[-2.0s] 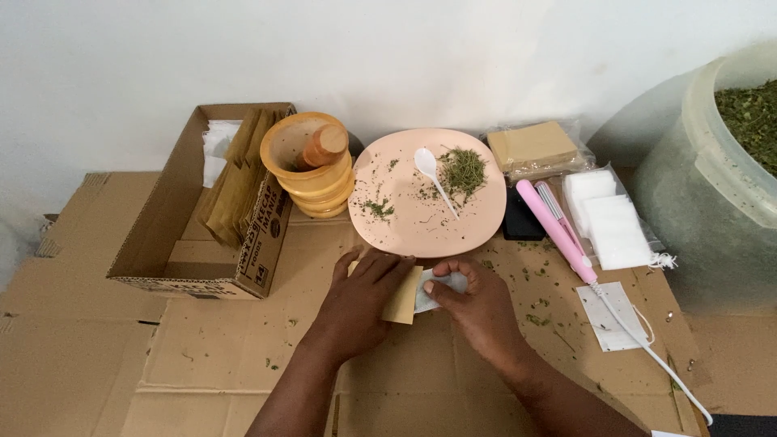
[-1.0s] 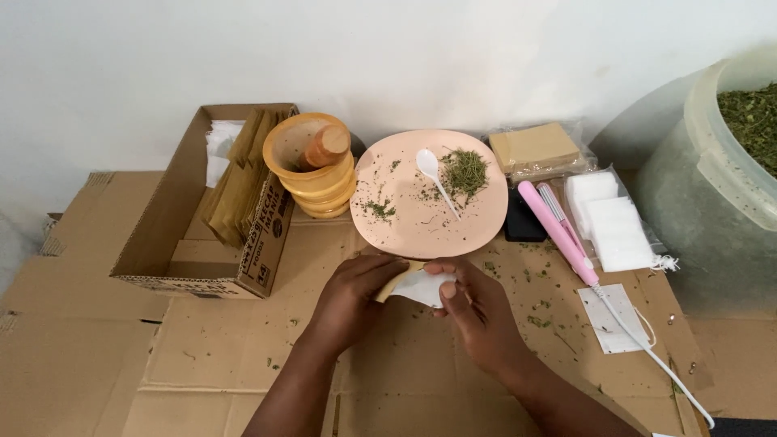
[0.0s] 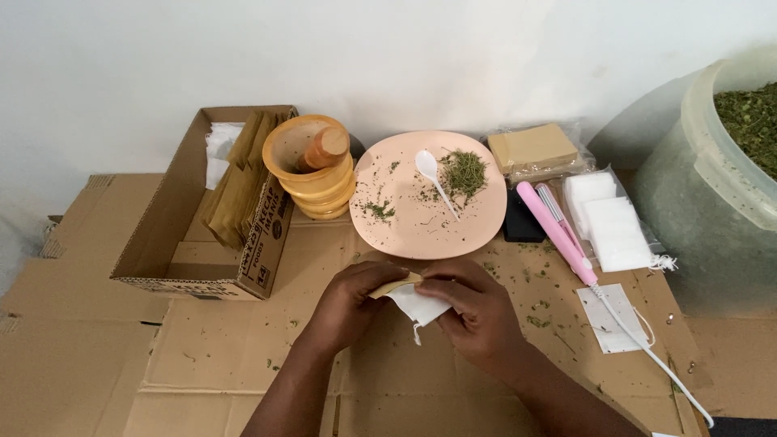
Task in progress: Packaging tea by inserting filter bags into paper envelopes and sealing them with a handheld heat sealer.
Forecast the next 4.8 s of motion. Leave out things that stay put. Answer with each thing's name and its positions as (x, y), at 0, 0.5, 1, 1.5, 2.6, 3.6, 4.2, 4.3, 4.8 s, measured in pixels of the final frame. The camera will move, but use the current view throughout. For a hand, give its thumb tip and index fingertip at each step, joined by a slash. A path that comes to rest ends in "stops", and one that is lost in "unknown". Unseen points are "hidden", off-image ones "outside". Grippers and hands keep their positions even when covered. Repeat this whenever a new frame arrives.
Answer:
brown paper envelope: (393, 284) (393, 293) (396, 296) (394, 283) (398, 253) (380, 280) (391, 280) (394, 280) (401, 272)
white tea filter bag: (419, 305) (418, 313) (415, 316) (423, 304) (442, 296) (402, 324) (404, 316) (408, 315) (415, 296)
left hand: (396, 291)/(407, 271) (400, 300)/(414, 279) (405, 299)/(423, 280) (394, 291)/(402, 270) (347, 260)/(325, 224) (351, 254)/(373, 237) (344, 254)/(393, 246) (346, 254)/(400, 249) (361, 252)/(404, 240)
right hand: (432, 300)/(417, 286) (427, 304)/(411, 290) (431, 314)/(405, 297) (432, 297)/(413, 285) (434, 292)/(427, 271) (412, 333)/(414, 326) (416, 318)/(419, 311) (416, 315)/(420, 315) (422, 304)/(426, 304)

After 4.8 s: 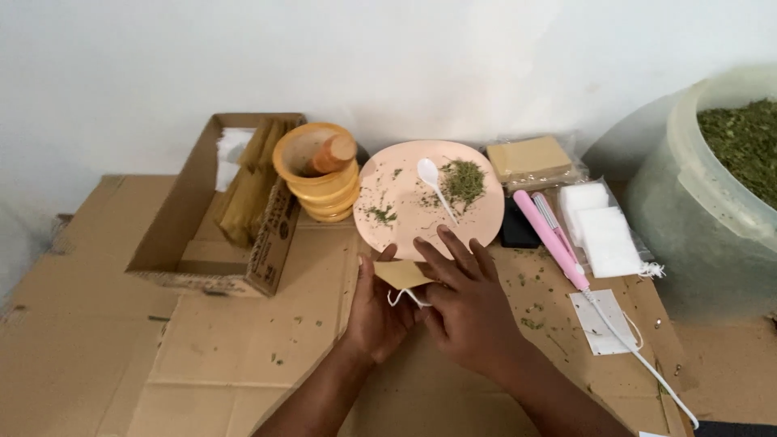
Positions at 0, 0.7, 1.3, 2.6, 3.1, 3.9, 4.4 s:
brown paper envelope: (399, 273) (396, 291) (393, 292) (391, 294) (393, 295) (386, 293) (384, 293)
left hand: (362, 254)/(402, 242) (357, 273)/(395, 267) (352, 278)/(389, 272) (348, 278)/(388, 267) (354, 276)/(393, 264) (342, 276)/(380, 267) (342, 275)/(382, 266)
right hand: (419, 303)/(423, 303) (424, 342)/(421, 325) (426, 345)/(408, 322) (420, 344)/(408, 331) (421, 339)/(410, 333) (392, 341)/(398, 323) (405, 327)/(401, 328)

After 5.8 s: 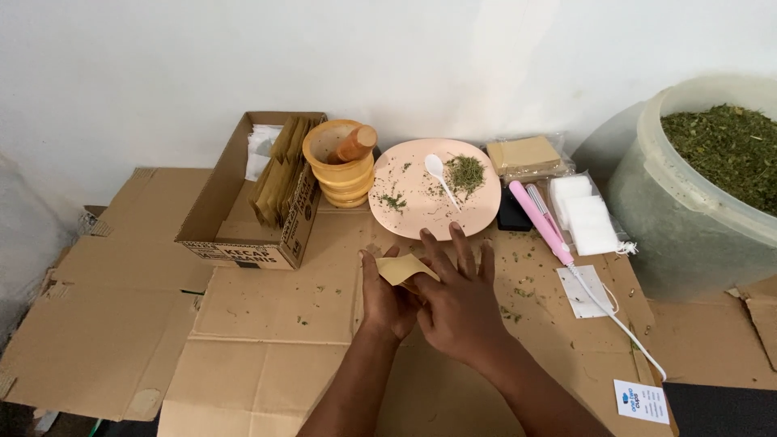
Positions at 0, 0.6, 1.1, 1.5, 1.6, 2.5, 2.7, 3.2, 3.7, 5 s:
brown paper envelope: (402, 269) (401, 271) (398, 268) (416, 271) (420, 269) (432, 276) (430, 278) (429, 282) (425, 284) (428, 271)
left hand: (359, 252)/(399, 246) (360, 252)/(393, 247) (385, 265)/(398, 248) (389, 272)/(390, 252) (382, 263)/(385, 246) (432, 252)/(433, 248) (432, 250)/(431, 246) (426, 250)/(429, 251) (411, 253)/(417, 258) (428, 251)/(423, 247)
right hand: (424, 301)/(421, 292) (439, 291)/(426, 274) (431, 275)/(447, 254) (442, 267)/(454, 241) (444, 266)/(453, 233) (436, 252)/(443, 234) (431, 252)/(437, 238) (432, 250)/(434, 242) (440, 250)/(439, 251) (422, 264)/(438, 235)

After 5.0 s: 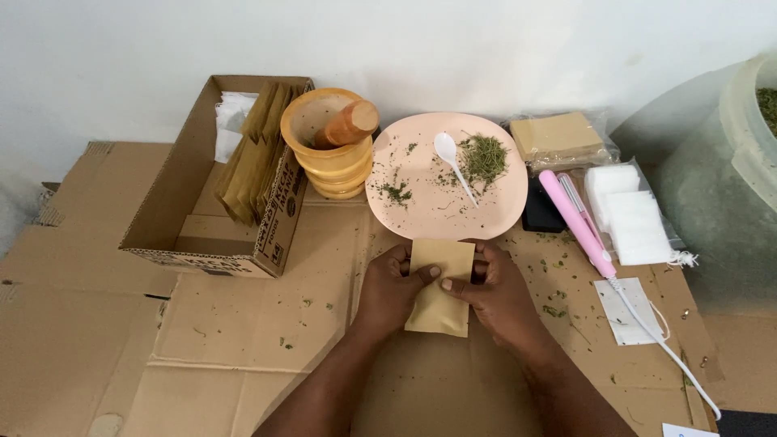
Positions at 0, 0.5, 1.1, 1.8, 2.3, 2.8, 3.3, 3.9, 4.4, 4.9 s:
brown paper envelope: (439, 288) (442, 282) (440, 295) (434, 302) (434, 299) (418, 295) stops
pink handheld heat sealer: (578, 223) (578, 223) (578, 223) (578, 223) (578, 223) (577, 221) (575, 220) (531, 241) (473, 274) (461, 275)
left hand: (441, 263)/(433, 256) (444, 276)/(433, 253) (443, 268)/(438, 259) (417, 258)/(425, 267) (424, 252)/(431, 262) (411, 255)/(392, 271) (410, 258)/(380, 272) (402, 253)/(382, 271) (404, 253)/(411, 260) (408, 251)/(415, 249)
right hand: (432, 281)/(451, 240) (436, 285)/(460, 242) (439, 273)/(454, 242) (454, 260)/(451, 260) (459, 255)/(454, 258) (572, 236)/(589, 221) (580, 246)/(589, 228) (538, 265)/(542, 255) (473, 285)/(473, 267) (462, 285)/(465, 264)

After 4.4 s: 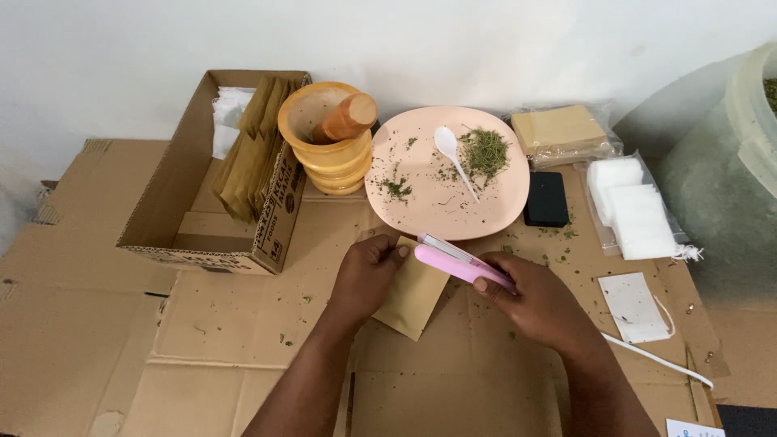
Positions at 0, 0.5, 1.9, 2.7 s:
left hand: (405, 249)/(412, 255) (408, 247)/(416, 245) (418, 253)/(418, 230) (416, 252)/(419, 232)

